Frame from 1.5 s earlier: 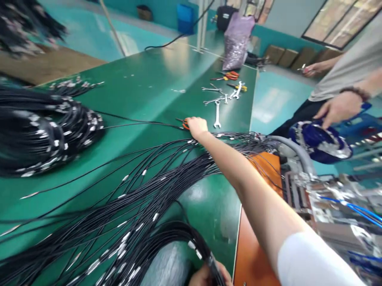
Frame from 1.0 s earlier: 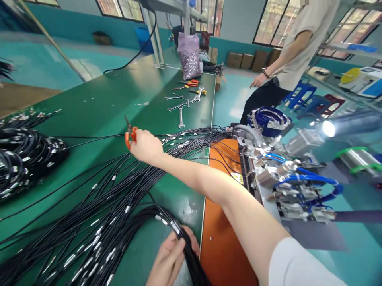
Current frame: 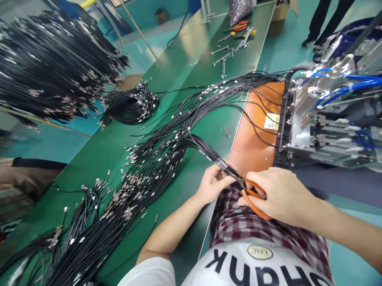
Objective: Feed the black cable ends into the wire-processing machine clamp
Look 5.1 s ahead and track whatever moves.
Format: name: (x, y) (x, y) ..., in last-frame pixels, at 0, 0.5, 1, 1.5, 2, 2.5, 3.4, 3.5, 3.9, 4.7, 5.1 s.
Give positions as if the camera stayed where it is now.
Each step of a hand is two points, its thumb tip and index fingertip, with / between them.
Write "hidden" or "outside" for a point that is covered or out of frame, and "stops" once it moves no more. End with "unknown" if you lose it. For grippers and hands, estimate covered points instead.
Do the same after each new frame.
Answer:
orange-handled scissors: (252, 191) (250, 193) (252, 195) (249, 197) (247, 197) (253, 200) (252, 203) (252, 203) (251, 201) (250, 196) (272, 178)
thick bundle of black cables: (221, 164) (225, 168) (225, 168) (226, 170) (225, 170) (229, 172) (232, 176) (232, 176) (232, 176) (228, 171) (220, 136)
left hand: (238, 179)/(236, 171) (245, 182)/(242, 174) (244, 186)/(243, 175) (243, 190)/(245, 178) (244, 190)/(244, 179) (245, 192)/(244, 181) (248, 197)/(249, 183) (247, 198)/(249, 183) (247, 198)/(248, 184) (244, 195)/(243, 185) (230, 141)/(229, 143)
right hand: (242, 197)/(259, 194) (241, 194)/(253, 193) (239, 196)/(256, 196) (235, 197)/(252, 195) (237, 196)/(253, 196) (244, 198)/(262, 201) (239, 201)/(258, 203) (239, 201)/(257, 203) (240, 200)/(258, 203) (235, 194)/(260, 199) (257, 179)/(276, 186)

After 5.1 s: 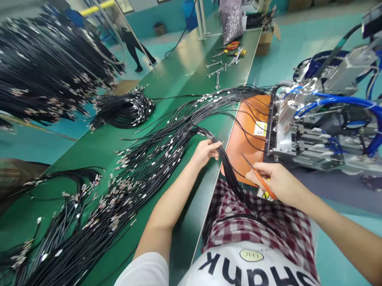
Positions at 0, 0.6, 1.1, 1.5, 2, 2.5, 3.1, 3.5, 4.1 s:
orange-handled scissors: (260, 176) (264, 184) (255, 179) (255, 178) (220, 140) (224, 141) (208, 165) (198, 106) (204, 67)
thick bundle of black cables: (214, 141) (210, 129) stops
left hand: (223, 145)/(222, 146) (207, 122)/(209, 124) (205, 123)/(206, 126) (206, 124)/(205, 125) (208, 127)/(210, 128) (197, 140)/(197, 142) (204, 150)/(210, 149) (210, 140)/(214, 140) (207, 136)/(211, 138)
right hand: (247, 177)/(264, 184) (249, 183)/(265, 186) (243, 181)/(255, 184) (242, 180)/(254, 182) (218, 146)/(222, 138) (220, 141)/(224, 137) (209, 165)/(207, 161) (201, 107)/(202, 106) (200, 82)/(200, 80)

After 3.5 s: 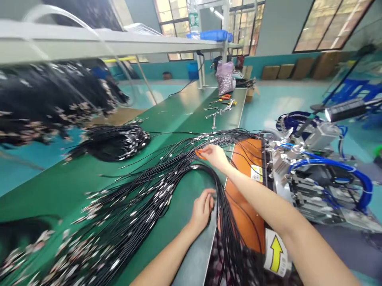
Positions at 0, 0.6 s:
orange-handled scissors: (201, 153) (206, 115)
left hand: (211, 193)/(215, 191) (206, 184)/(211, 185)
right hand: (203, 154)/(204, 153) (201, 126)/(201, 124)

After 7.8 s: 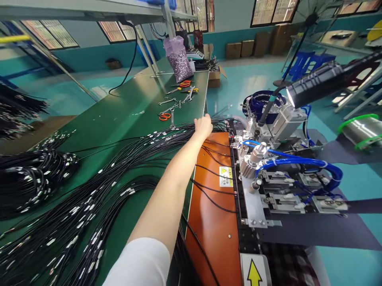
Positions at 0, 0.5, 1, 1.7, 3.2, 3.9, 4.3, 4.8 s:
small bunch of black cables: (204, 126) (179, 98) (134, 204) (137, 256) (154, 233) (159, 235) (157, 239) (154, 238)
left hand: (210, 124)/(209, 120) (190, 97)/(189, 99) (153, 194)/(159, 194) unknown

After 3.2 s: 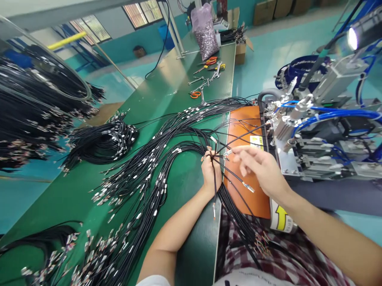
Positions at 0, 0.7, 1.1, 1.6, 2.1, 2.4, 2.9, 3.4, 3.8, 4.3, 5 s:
small bunch of black cables: (213, 157) (218, 157) (219, 155) (218, 154) (215, 155) (217, 155) (217, 161) (223, 163) stops
left hand: (216, 154)/(219, 159) (220, 154)/(221, 158) (219, 154)/(221, 159) (218, 153)/(220, 159) (217, 152)/(220, 158) (218, 153)/(220, 156) (219, 159)/(220, 163) (223, 160)/(223, 164) (225, 160)/(224, 162) stops
right hand: (239, 153)/(234, 154) (258, 156)/(260, 169) (250, 140)/(253, 158) (243, 147)/(249, 157) (251, 164)/(244, 160) (253, 175)/(244, 176) (290, 126)/(282, 143) (293, 132)/(284, 145) (293, 139)/(284, 152) (291, 144)/(286, 156) (295, 145)/(289, 157)

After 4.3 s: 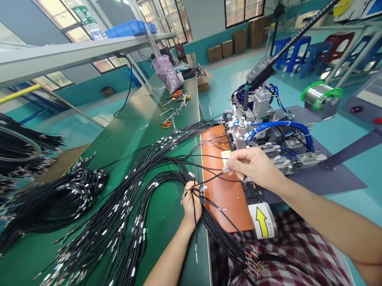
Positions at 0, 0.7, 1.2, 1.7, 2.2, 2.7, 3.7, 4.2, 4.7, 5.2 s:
small bunch of black cables: (193, 188) (192, 190) (186, 193) (189, 193) (186, 194) (189, 192) (188, 193) (193, 142) (196, 117) (197, 124)
right hand: (223, 165)/(229, 172) (224, 166)/(230, 172) (225, 166)/(231, 172) (209, 196)/(204, 189) (202, 196)/(205, 197) (203, 190)/(210, 198) (187, 185)/(200, 193) (234, 187)/(227, 183) (275, 181)/(270, 176) (283, 186)/(278, 183)

